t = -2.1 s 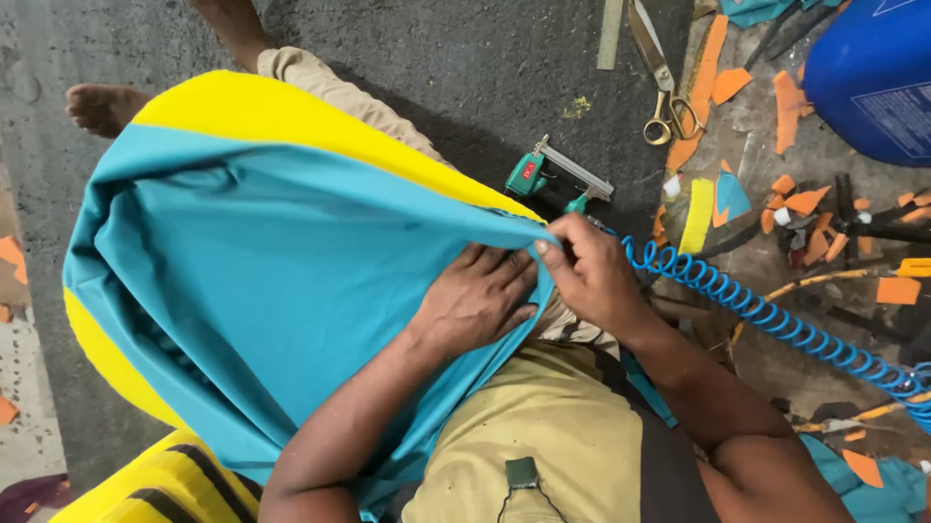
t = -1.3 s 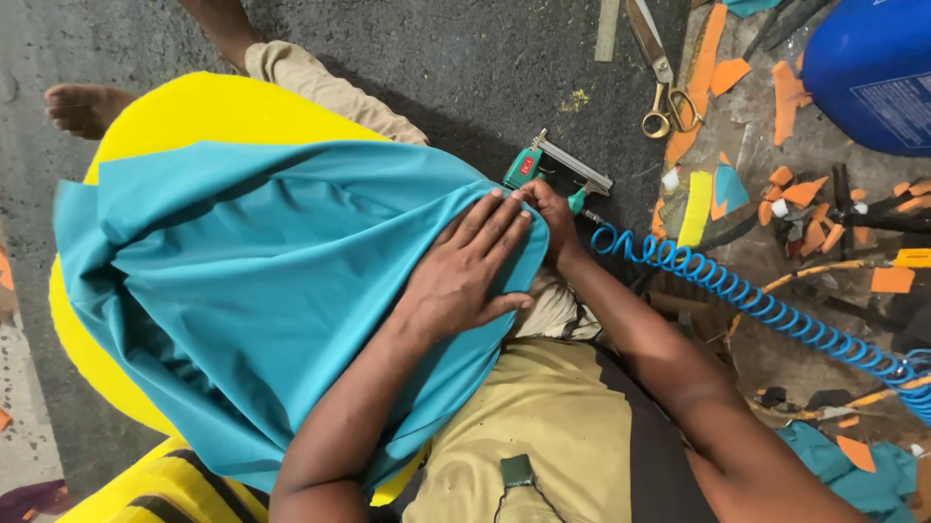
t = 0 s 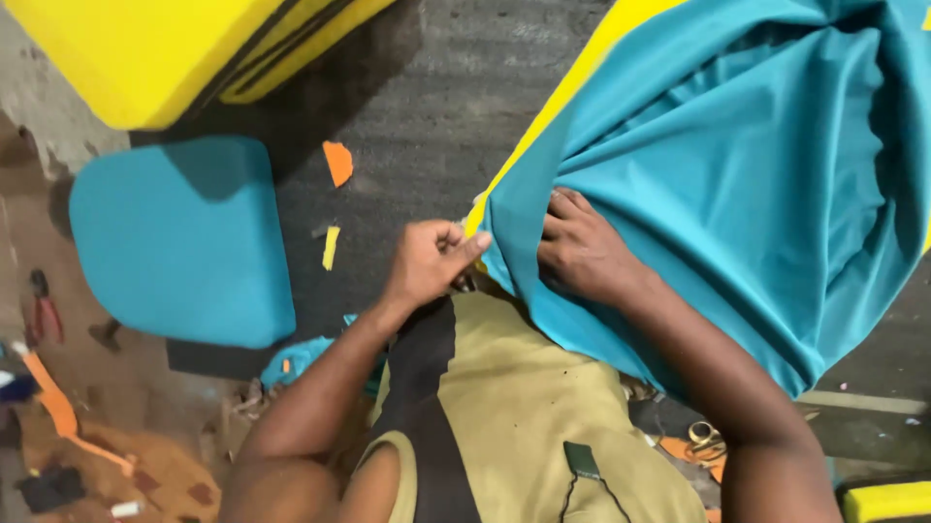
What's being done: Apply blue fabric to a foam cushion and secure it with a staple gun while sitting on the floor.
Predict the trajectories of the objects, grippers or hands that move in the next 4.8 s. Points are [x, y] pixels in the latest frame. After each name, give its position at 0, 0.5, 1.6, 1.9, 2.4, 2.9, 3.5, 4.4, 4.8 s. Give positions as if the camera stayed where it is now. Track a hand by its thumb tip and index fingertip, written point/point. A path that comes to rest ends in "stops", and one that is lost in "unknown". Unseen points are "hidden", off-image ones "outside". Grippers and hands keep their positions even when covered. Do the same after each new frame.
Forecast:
blue fabric cover: [727, 189] [703, 176] [741, 190] [732, 206] [724, 223] [767, 246] [858, 215] [870, 184] [913, 167]
yellow foam cushion with wooden base: [727, 167] [699, 147] [744, 161] [734, 171] [729, 199] [790, 188] [867, 181] [890, 161] [925, 152]
left hand: [484, 240]/[462, 261] [463, 249]/[462, 255] [495, 245]/[472, 247] [454, 211]/[459, 215] [461, 204]/[466, 200] [461, 75]/[453, 64] outside outside outside
right hand: [538, 267]/[520, 253] [528, 261]/[504, 225] [510, 258]/[502, 212] [495, 255]/[488, 195] [517, 228]/[501, 180] [518, 259]/[499, 209] outside outside outside

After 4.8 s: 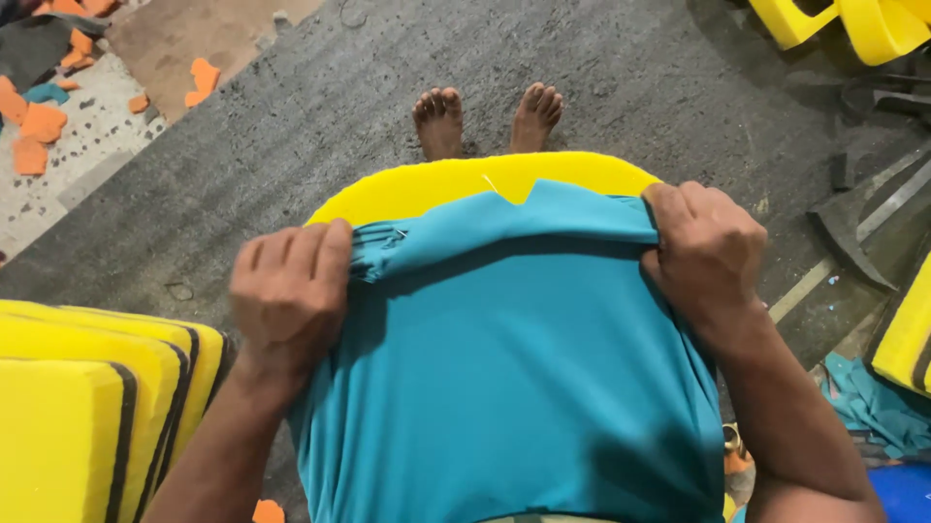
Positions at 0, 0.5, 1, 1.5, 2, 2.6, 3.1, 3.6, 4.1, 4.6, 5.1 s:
blue fabric cover: [509, 356] [514, 335] [504, 317] [506, 319] [509, 316] [511, 325] [511, 324] [502, 329] [508, 342] [499, 336] [502, 329]
yellow foam cushion with wooden base: [506, 341] [514, 328] [504, 324] [505, 326] [509, 323] [511, 332] [510, 331] [501, 335] [508, 342] [499, 336] [505, 335]
left hand: [339, 245]/[340, 217] [332, 204]/[331, 196] [330, 174]/[335, 171] [370, 168]/[360, 187] [392, 158]/[386, 178] [406, 162]/[384, 179] [405, 169]/[387, 194] [406, 169]/[402, 186] [411, 159]/[393, 160] [338, 301]/[304, 305] [301, 285]/[290, 298]
right hand: [657, 227]/[653, 194] [684, 187]/[678, 171] [634, 169]/[638, 174] [597, 154]/[600, 172] [610, 140]/[607, 164] [566, 149]/[571, 170] [650, 163]/[674, 196] [593, 177]/[580, 190] [403, 167]/[397, 176] [434, 185]/[433, 179] [437, 178]/[432, 180]

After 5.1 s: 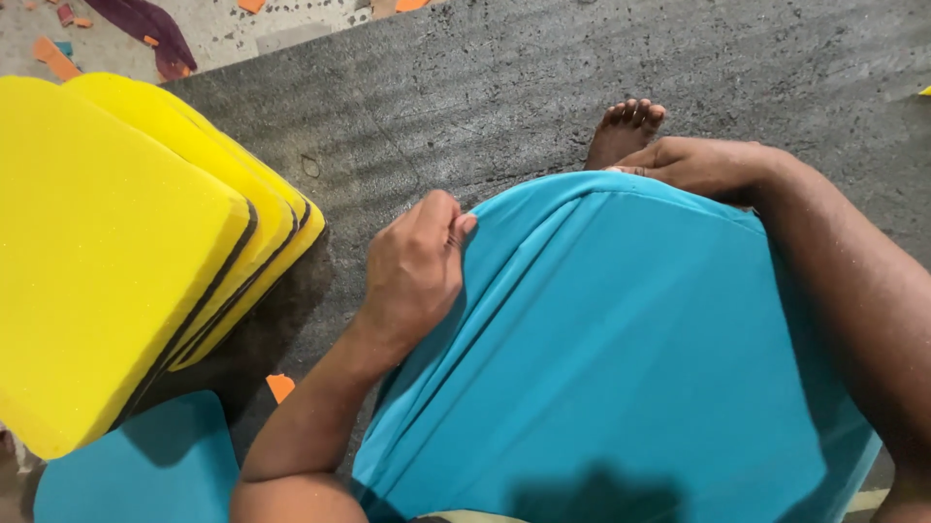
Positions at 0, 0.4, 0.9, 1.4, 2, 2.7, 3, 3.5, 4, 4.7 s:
blue fabric cover: [618, 356] [611, 353] [609, 348] [608, 356] [599, 357] [610, 366] [578, 369] [620, 355] [634, 300] [642, 351]
yellow foam cushion with wooden base: [618, 363] [611, 361] [608, 356] [606, 363] [597, 364] [610, 366] [578, 369] [620, 355] [674, 331] [651, 374]
left hand: [475, 215]/[455, 221] [469, 188]/[462, 196] [488, 146]/[478, 139] [532, 158]/[516, 187] [564, 169]/[519, 174] [532, 162]/[511, 174] unknown
right hand: [621, 181]/[607, 180] [621, 177]/[609, 177] [619, 182]/[605, 173] [605, 168]/[614, 176] [599, 166]/[613, 168] [818, 380]/[868, 305] [815, 431]/[855, 392] [812, 500]/[899, 503] [609, 495]/outside outside/[635, 481]

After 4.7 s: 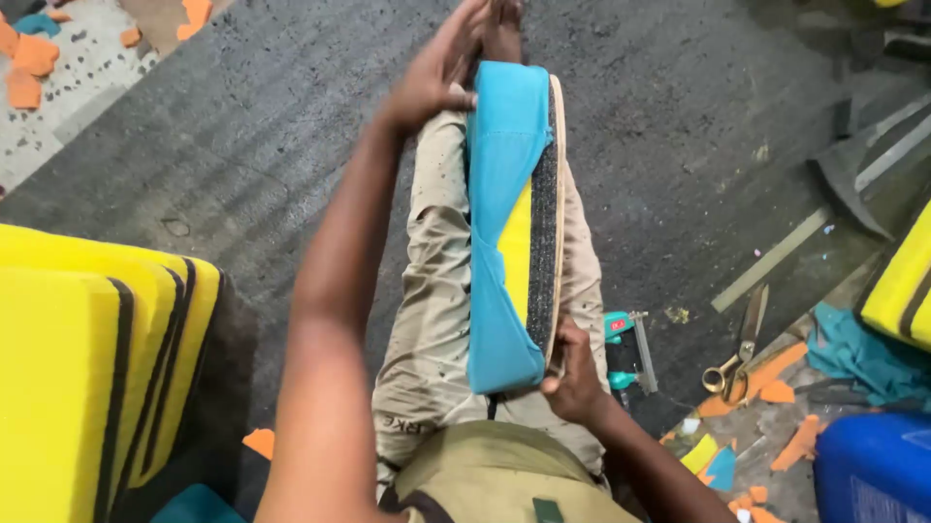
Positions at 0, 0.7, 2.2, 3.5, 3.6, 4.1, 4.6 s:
blue fabric cover: [503, 218] [472, 220] [473, 221] [466, 219] [453, 221] [457, 208] [431, 204]
yellow foam cushion with wooden base: [519, 232] [495, 233] [485, 235] [467, 230] [454, 228] [463, 220] [461, 223]
blue coiled air hose: [631, 464] [631, 464] [631, 464] hidden hidden hidden [664, 467]
left hand: [482, 107]/outside [431, 229]/[448, 139] [429, 236]/[443, 163] [396, 214]/[400, 146] [409, 210]/[384, 147] [496, 243]/[402, 157] [458, 239]/[390, 161]
right hand: [544, 388]/[557, 326] [497, 218]/[495, 198] [545, 161]/[541, 160] [546, 229]/[541, 256] [537, 221]/[529, 244] [500, 246]/[493, 248] [594, 352]/[635, 326]

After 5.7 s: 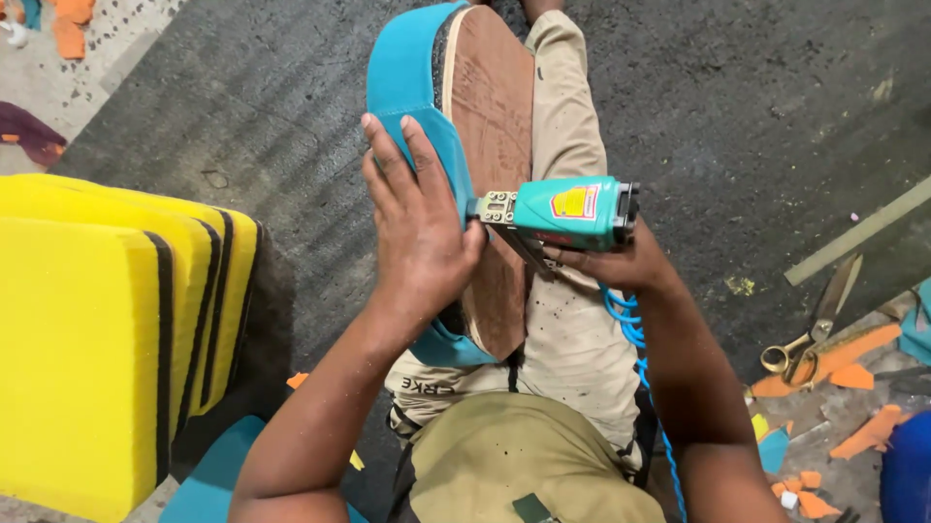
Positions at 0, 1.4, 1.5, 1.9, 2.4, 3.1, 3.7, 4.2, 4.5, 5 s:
blue fabric cover: [429, 153] [488, 199] [485, 204] [479, 185] [489, 197] [458, 176] [438, 201] [441, 204] [445, 203] [438, 207]
yellow foam cushion with wooden base: [465, 182] [493, 214] [490, 211] [484, 192] [493, 204] [473, 190] [477, 199] [477, 194] [484, 190] [477, 187]
green pneumatic staple gun: [560, 218] [652, 273] [652, 273] [652, 273] [652, 273] [652, 273] [652, 273] [678, 264] [592, 115] [552, 101]
blue coiled air hose: [640, 349] [595, 376] [595, 376] [595, 376] hidden hidden hidden [646, 356] [646, 255] [633, 232]
left hand: [477, 221]/[401, 121] [487, 59]/[508, 55] [498, 61]/[500, 42] [496, 44]/[499, 22] [559, 40]/[539, 17] [440, 91]/[398, 28] [462, 99]/[387, 29] [470, 102]/[395, 22] [476, 105]/[411, 19] [470, 120]/[410, 19]
right hand: [552, 255]/[549, 216] [504, 72]/[521, 56] [497, 79]/[517, 57] [509, 56]/[525, 86] [553, 85]/[549, 113] [511, 81]/[517, 109] [597, 156]/[601, 163] [657, 254]/[672, 252] [658, 91]/[610, 101] [556, 155]/[555, 105]

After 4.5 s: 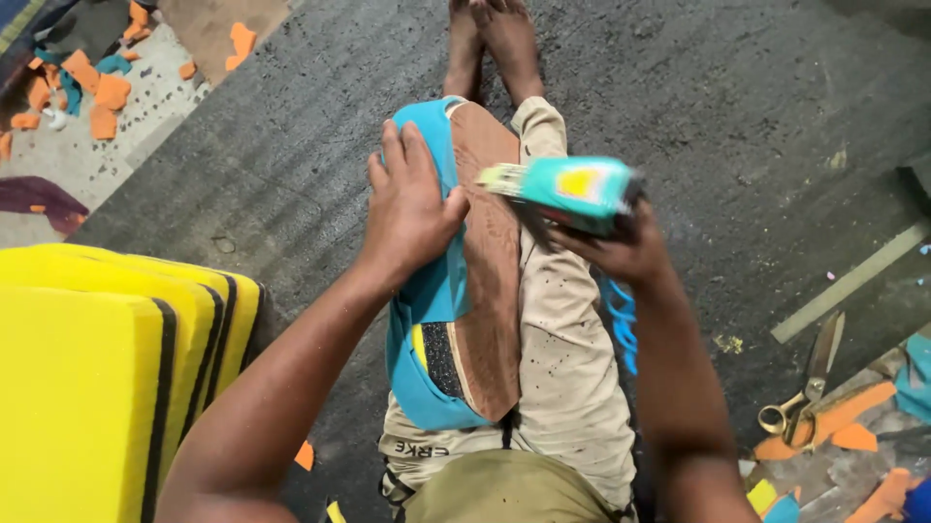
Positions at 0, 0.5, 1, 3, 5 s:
blue fabric cover: [432, 276] [425, 281] [443, 278] [448, 325] hidden
yellow foam cushion with wooden base: [468, 264] [461, 262] [465, 272] [501, 245] hidden
green pneumatic staple gun: [564, 196] [527, 185] [659, 237] [664, 346] [664, 346]
blue coiled air hose: [623, 323] [612, 304] [668, 381] [627, 481] [627, 481]
left hand: [459, 191]/[401, 123] [454, 203]/[400, 123] [483, 194]/[409, 118] [475, 276]/[500, 268] unknown
right hand: [619, 177]/[581, 182] [533, 232]/[529, 189] [630, 257]/[641, 246] outside outside

